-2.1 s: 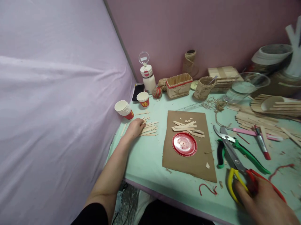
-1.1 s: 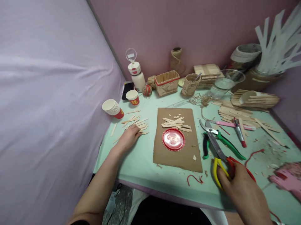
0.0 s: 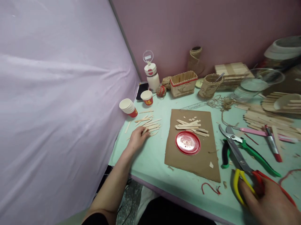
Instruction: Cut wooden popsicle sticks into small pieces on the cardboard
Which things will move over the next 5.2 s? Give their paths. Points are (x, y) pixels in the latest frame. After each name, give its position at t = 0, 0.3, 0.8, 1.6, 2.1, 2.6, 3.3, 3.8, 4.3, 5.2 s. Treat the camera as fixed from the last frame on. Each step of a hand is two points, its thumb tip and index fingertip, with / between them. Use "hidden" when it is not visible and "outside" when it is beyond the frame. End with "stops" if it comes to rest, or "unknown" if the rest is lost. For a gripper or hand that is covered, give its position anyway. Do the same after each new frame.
scissors with yellow and red handles: (248, 171) (248, 172) (247, 171) (247, 170) (247, 170) (246, 170) (266, 177) (227, 118) (216, 115) (208, 132)
wooden popsicle stick: (153, 133) (153, 133) (153, 133) (153, 135) (191, 123) hidden hidden hidden hidden hidden
wooden popsicle stick with pointed end: hidden hidden hidden hidden hidden (191, 127) (187, 118) (190, 125) (191, 131) (193, 129)
left hand: (148, 132)/(147, 132) (135, 123)/(136, 122) (139, 125)/(140, 126) (148, 135)/(148, 138) (188, 123)/(188, 125) (189, 129)/(188, 132) (192, 115)/(185, 118) (197, 125)/(187, 124) (206, 123)/(201, 126) (198, 117)/(193, 121)
right hand: (240, 174)/(247, 179) (239, 175)/(249, 181) (239, 175)/(249, 182) (239, 176)/(249, 175) (242, 176)/(249, 174) (243, 176)/(249, 174) (255, 183)/(264, 180) (207, 123)/(215, 126) (204, 123)/(213, 122) (202, 139)/(203, 140)

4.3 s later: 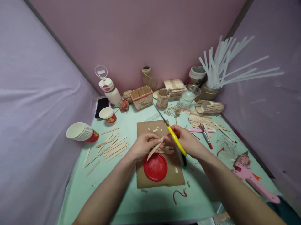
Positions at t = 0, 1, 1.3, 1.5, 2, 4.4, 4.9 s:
scissors with yellow and red handles: (170, 129) (169, 145) (167, 146) (166, 146) (165, 145) (191, 125) (182, 130)
wooden popsicle stick with pointed end: (155, 149) (157, 144) (156, 144) (156, 144) (155, 147) (124, 157) (116, 167)
left hand: (165, 139)/(162, 140) (159, 132)/(156, 136) (157, 133)/(154, 138) (157, 133)/(154, 138) (156, 136)/(156, 143) (126, 150)/(127, 149) (118, 166)/(120, 162)
right hand: (164, 139)/(170, 135) (164, 155)/(166, 154) unknown

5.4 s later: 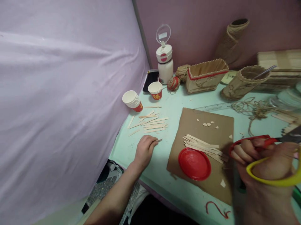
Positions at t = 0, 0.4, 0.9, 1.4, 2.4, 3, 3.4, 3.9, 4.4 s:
scissors with yellow and red handles: (277, 145) (284, 145) (283, 144) (290, 144) (279, 143) (233, 124) (248, 137) (230, 153) (228, 153)
wooden popsicle stick with pointed end: (156, 142) (157, 140) (163, 145) stops
wooden popsicle stick: hidden hidden hidden (159, 124) (209, 130) (204, 129) (208, 133) (214, 139) (211, 141)
left hand: (157, 141)/(159, 141) (161, 137)/(161, 134) (159, 136)/(162, 134) (157, 121)/(158, 123) (222, 126)/(217, 124) (216, 123)/(211, 122) (219, 125)/(212, 123) (225, 133)/(217, 129) (224, 134)/(215, 131)
right hand: outside/(264, 151) (296, 136)/(264, 151) (299, 137)/(264, 149) (298, 136)/(264, 150) (253, 145)/(269, 151) (235, 133)/(238, 130) (228, 141)/(240, 148) (216, 159)/(225, 159) (215, 156)/(220, 158)

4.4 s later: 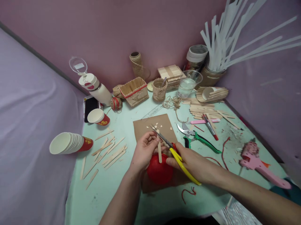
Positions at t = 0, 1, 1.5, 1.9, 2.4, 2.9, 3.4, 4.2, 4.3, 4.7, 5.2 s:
scissors with yellow and red handles: (172, 149) (181, 133) (187, 124) (210, 115) (213, 115) (211, 116) (205, 125) (198, 128) (198, 128) (197, 125) (188, 133)
wooden popsicle stick: (159, 147) (161, 152) (147, 145) hidden hidden hidden (128, 172) stops
wooden popsicle stick: hidden hidden hidden hidden hidden hidden hidden (119, 159) (119, 159) (120, 156) (153, 141)
small wood chip: hidden hidden hidden (175, 117) (171, 117) (157, 126) hidden hidden hidden hidden hidden
left hand: (162, 137)/(158, 136) (161, 142)/(161, 140) (154, 134)/(152, 133) (173, 118)/(176, 119) (171, 120)/(172, 122) (154, 125)/(156, 127) (121, 169)/(123, 161) (111, 160)/(112, 158) (114, 158)/(114, 157) (116, 155)/(116, 158) (158, 135)/(155, 131)

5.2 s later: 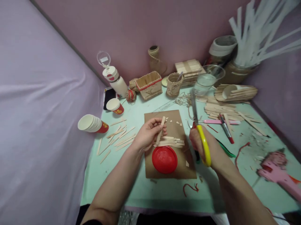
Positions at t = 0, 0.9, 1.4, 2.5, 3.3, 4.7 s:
scissors with yellow and red handles: (198, 127) (178, 138) (177, 139) hidden (192, 130) (181, 147)
wooden popsicle stick: (160, 131) (164, 133) (165, 136) (164, 142) (156, 131) (167, 143)
left hand: (167, 125)/(164, 122) (168, 123)/(164, 125) (169, 124)/(165, 128) (164, 132)/(166, 132) (152, 126)/(149, 129) (169, 131)/(167, 134)
right hand: (184, 130)/(193, 138) (172, 144)/(178, 144) (172, 145)/(174, 143) unknown

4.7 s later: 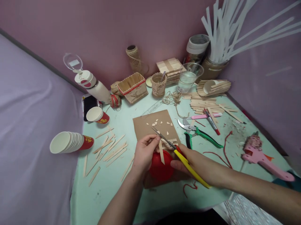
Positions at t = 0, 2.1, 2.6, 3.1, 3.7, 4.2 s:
scissors with yellow and red handles: (176, 151) (173, 149) (174, 146) (186, 134) (204, 117) (198, 124)
wooden popsicle stick: (161, 149) (160, 153) (159, 149) (157, 152) (136, 159) (126, 171)
left hand: (161, 136)/(160, 138) (163, 138)/(161, 142) (160, 138)/(162, 140) (160, 138)/(160, 141) (140, 145)/(139, 147) (122, 163)/(122, 161)
right hand: (170, 165)/(174, 159) (167, 159)/(171, 166) (166, 154)/(169, 159) unknown

